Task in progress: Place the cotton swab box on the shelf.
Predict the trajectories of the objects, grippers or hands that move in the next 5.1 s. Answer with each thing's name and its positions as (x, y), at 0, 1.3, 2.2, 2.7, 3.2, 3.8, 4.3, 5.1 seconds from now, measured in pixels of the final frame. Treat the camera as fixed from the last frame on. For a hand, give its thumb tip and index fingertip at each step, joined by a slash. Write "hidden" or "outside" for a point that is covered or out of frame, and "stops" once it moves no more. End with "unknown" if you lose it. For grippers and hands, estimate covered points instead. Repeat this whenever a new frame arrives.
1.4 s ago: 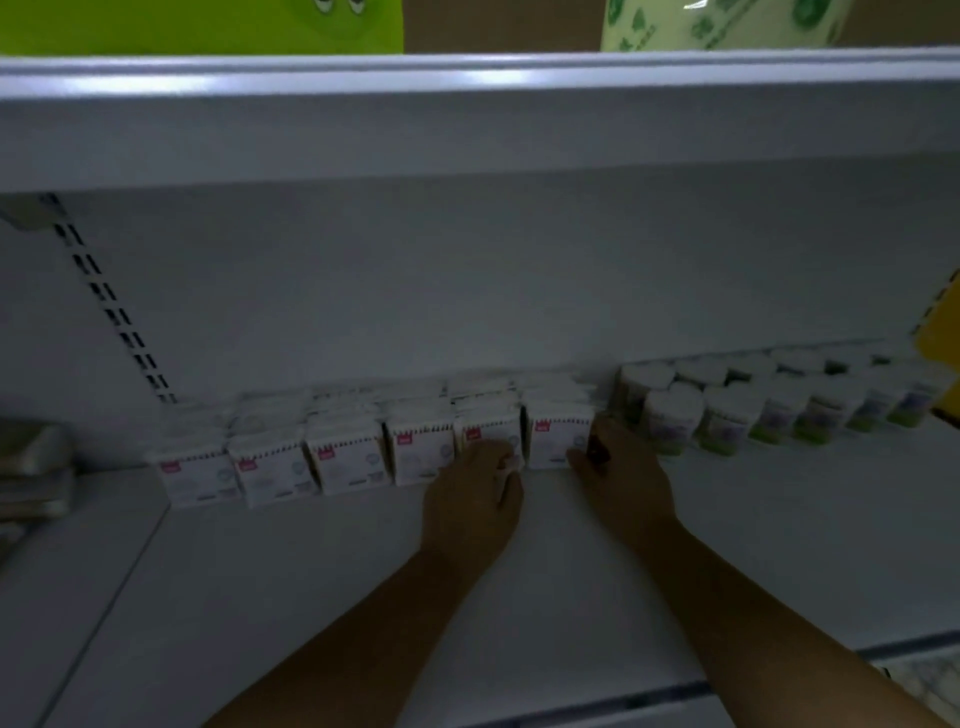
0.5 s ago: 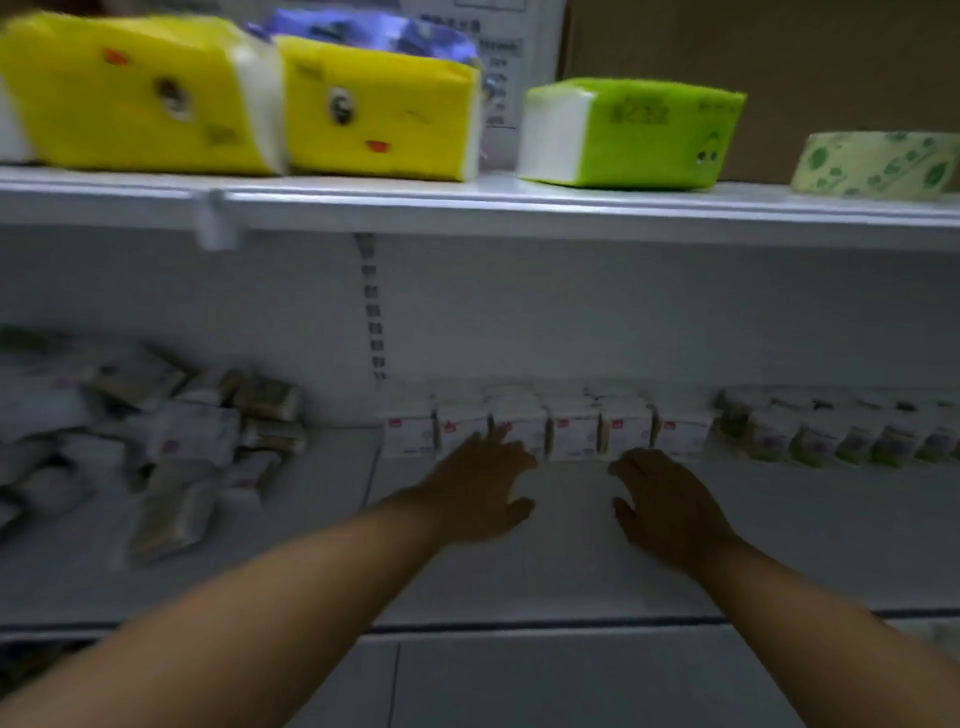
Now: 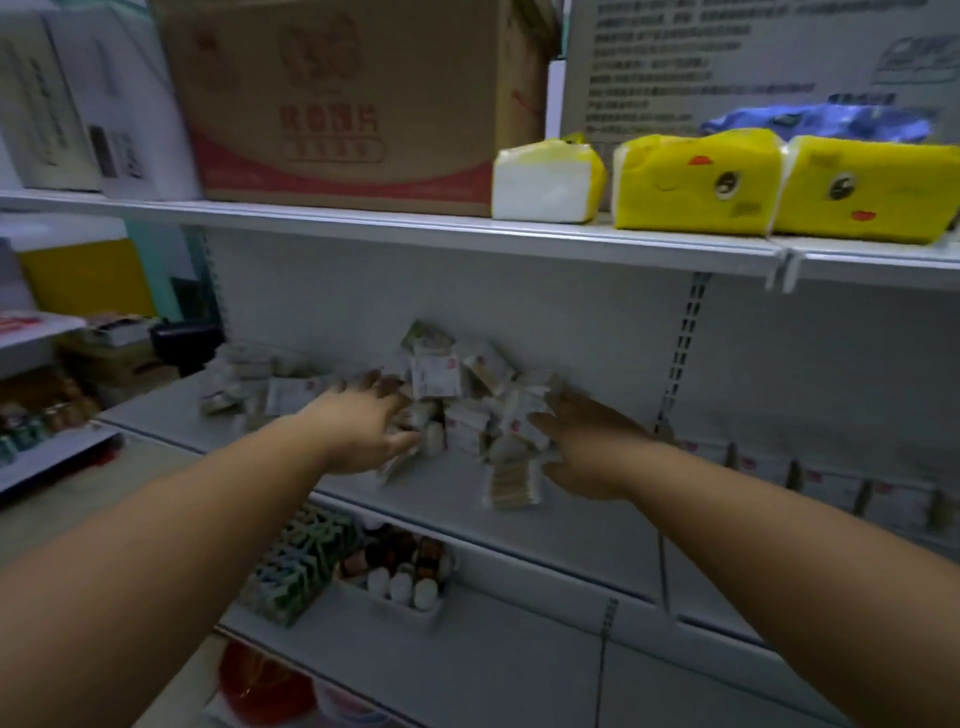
white cotton swab pack with red logo: hidden hidden (149, 298) (121, 309) (137, 327) (323, 435) (560, 453) (684, 443)
white cotton swab pack with red logo: hidden hidden (193, 324) (168, 326) (145, 339) (316, 469) (593, 487) (750, 463)
left hand: (422, 429)/(419, 386) (205, 339)/(221, 324) (226, 318)/(218, 317) (185, 334)/(206, 332) (220, 366)/(235, 348) (388, 476)/(408, 453) (592, 489)/(587, 474) (682, 472)/(668, 459)
right hand: (534, 455)/(522, 401) (274, 372)/(296, 345) (235, 344)/(285, 347) (231, 363)/(262, 355) (237, 383)/(255, 375) (416, 538)/(435, 523) (638, 551)/(659, 538) (765, 497)/(764, 496)

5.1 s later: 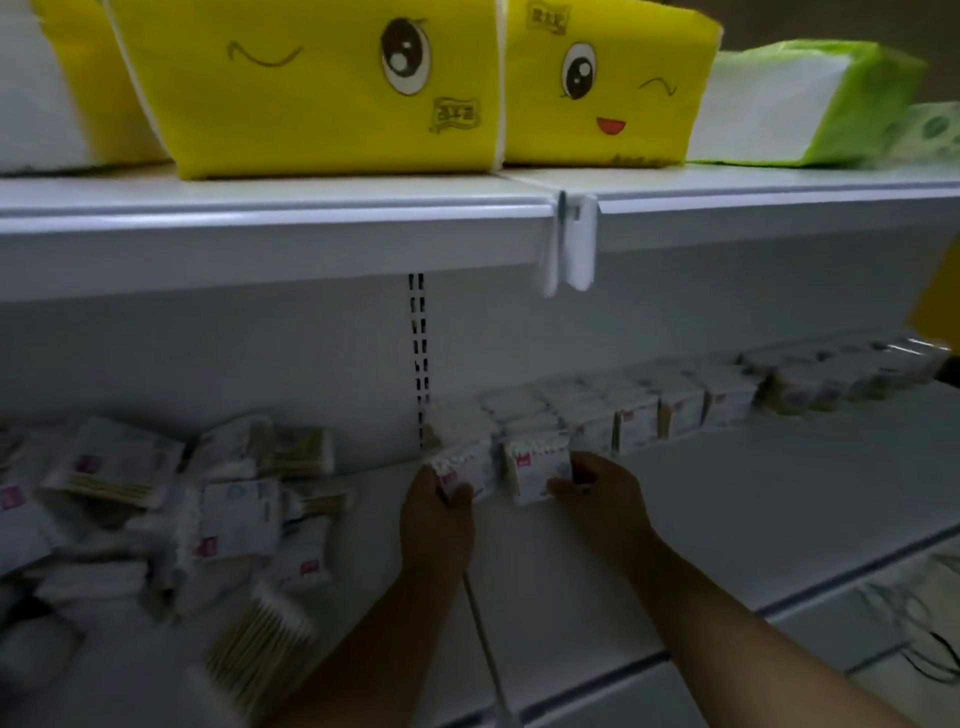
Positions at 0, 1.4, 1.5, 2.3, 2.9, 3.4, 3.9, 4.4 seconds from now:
white cotton swab pack with red logo: hidden hidden hidden outside outside outside outside (493, 619)
white cotton swab pack with red logo: outside outside outside outside outside outside outside (697, 676)
left hand: (468, 484)/(448, 469) outside outside outside outside outside outside (496, 639)/(508, 613)
right hand: (552, 475)/(549, 472) outside outside outside outside outside outside (685, 663)/(705, 618)

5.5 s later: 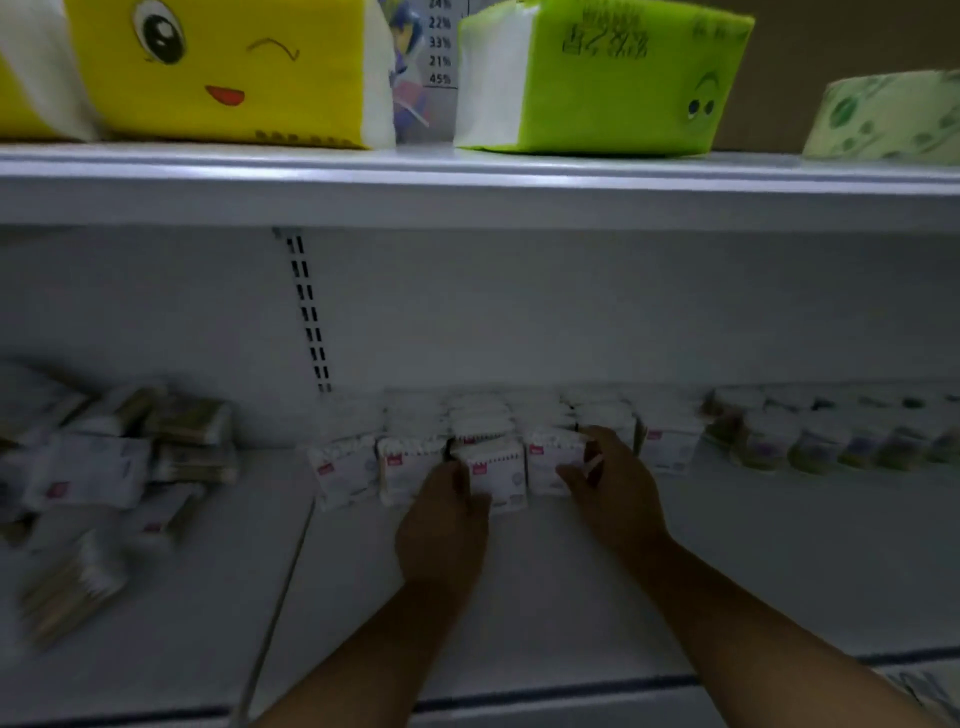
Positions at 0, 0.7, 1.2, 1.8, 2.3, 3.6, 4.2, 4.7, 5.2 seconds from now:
left hand: (479, 481)/(460, 460) (525, 527)/(515, 480) (499, 534)/(503, 503) outside outside outside outside outside outside
right hand: (556, 464)/(581, 426) (552, 484)/(552, 464) (532, 521)/(550, 531) outside outside outside outside outside outside

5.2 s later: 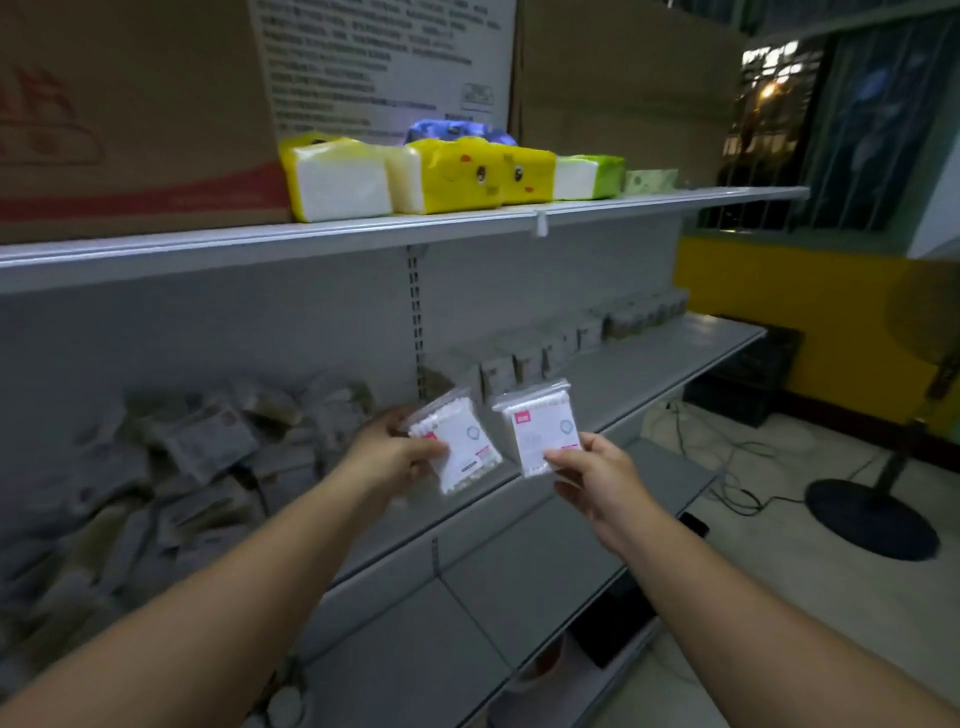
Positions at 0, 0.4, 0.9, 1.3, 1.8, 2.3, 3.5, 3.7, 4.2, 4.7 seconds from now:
white cotton swab pack with red logo: (454, 443) (558, 404) (584, 363) (583, 338) (583, 341) (580, 340) hidden hidden hidden hidden
white cotton swab pack with red logo: (542, 428) (628, 385) (624, 362) (604, 343) (588, 346) (587, 343) hidden hidden hidden hidden
left hand: (445, 451)/(438, 426) (550, 406)/(542, 393) (577, 367)/(571, 355) (578, 338)/(567, 330) (579, 351)/(565, 315) (579, 358)/(563, 313) (238, 573)/(160, 533) (72, 697)/outside outside outside
right hand: (544, 454)/(551, 439) (626, 401)/(628, 387) (624, 367)/(629, 360) (611, 348)/(608, 341) (596, 348)/(591, 319) (593, 347)/(589, 319) (352, 467)/(302, 440) (237, 519)/(170, 501) outside outside

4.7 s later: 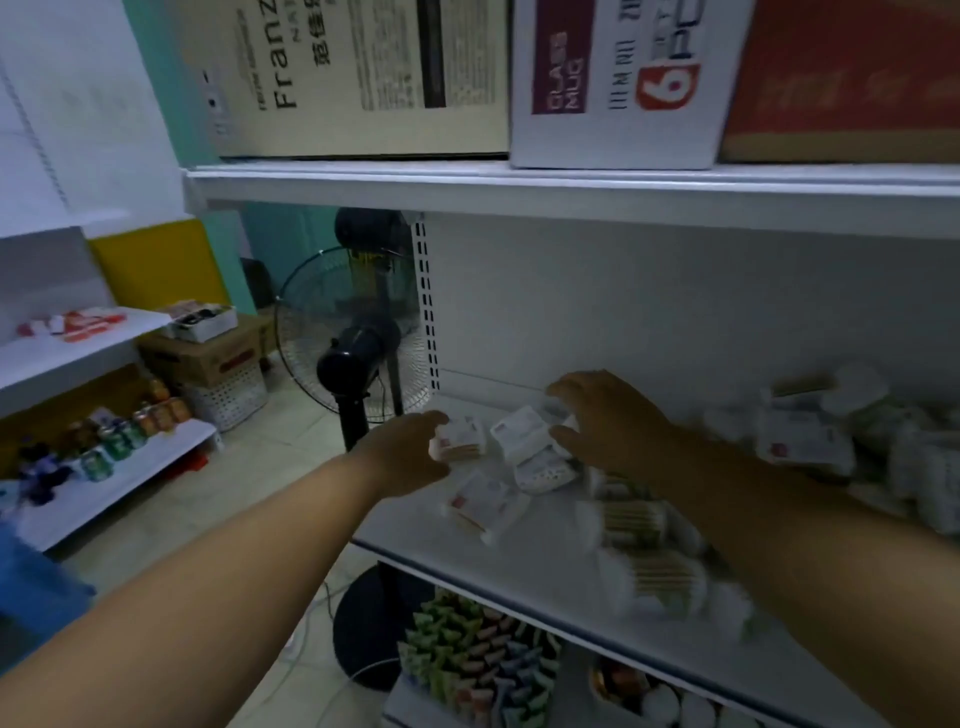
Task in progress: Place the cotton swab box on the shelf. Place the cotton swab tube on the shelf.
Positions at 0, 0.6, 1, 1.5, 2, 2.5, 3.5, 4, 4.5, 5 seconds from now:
white cotton swab pack with red logo: (458, 438) (455, 427) (517, 409) outside outside outside outside hidden hidden hidden
white cotton swab pack with red logo: (522, 434) (504, 415) (620, 393) hidden hidden outside outside hidden hidden hidden
left hand: (449, 465)/(446, 412) (455, 432)/(429, 410) (506, 404)/(505, 379) outside outside outside outside outside outside/(665, 579) (611, 603)/(580, 514)
right hand: (550, 424)/(549, 385) (502, 422)/(531, 401) (611, 403)/(650, 388) outside unknown

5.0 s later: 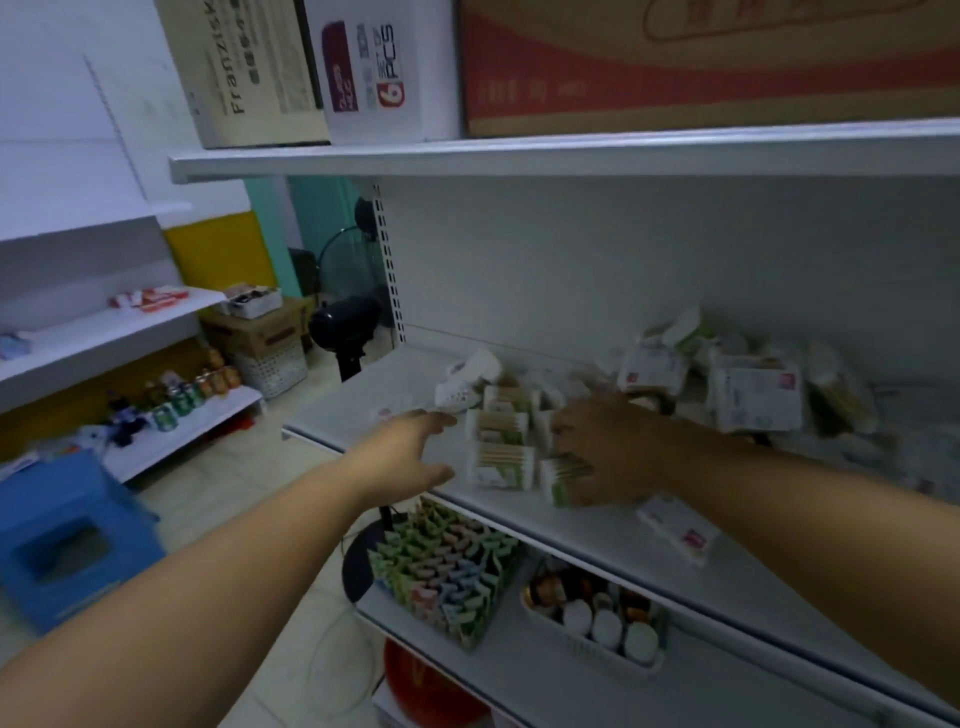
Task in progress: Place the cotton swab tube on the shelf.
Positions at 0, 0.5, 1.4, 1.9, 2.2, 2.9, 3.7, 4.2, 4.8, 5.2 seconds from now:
heart-shaped cotton swab tube: (502, 465) (493, 460) (726, 689) hidden hidden hidden hidden hidden hidden hidden
heart-shaped cotton swab tube: (564, 479) (548, 452) outside hidden hidden hidden hidden hidden hidden hidden
left hand: (455, 466)/(452, 411) (477, 467)/(467, 441) (725, 715)/(773, 628) unknown
right hand: (554, 490)/(561, 454) (547, 474)/(540, 446) outside unknown

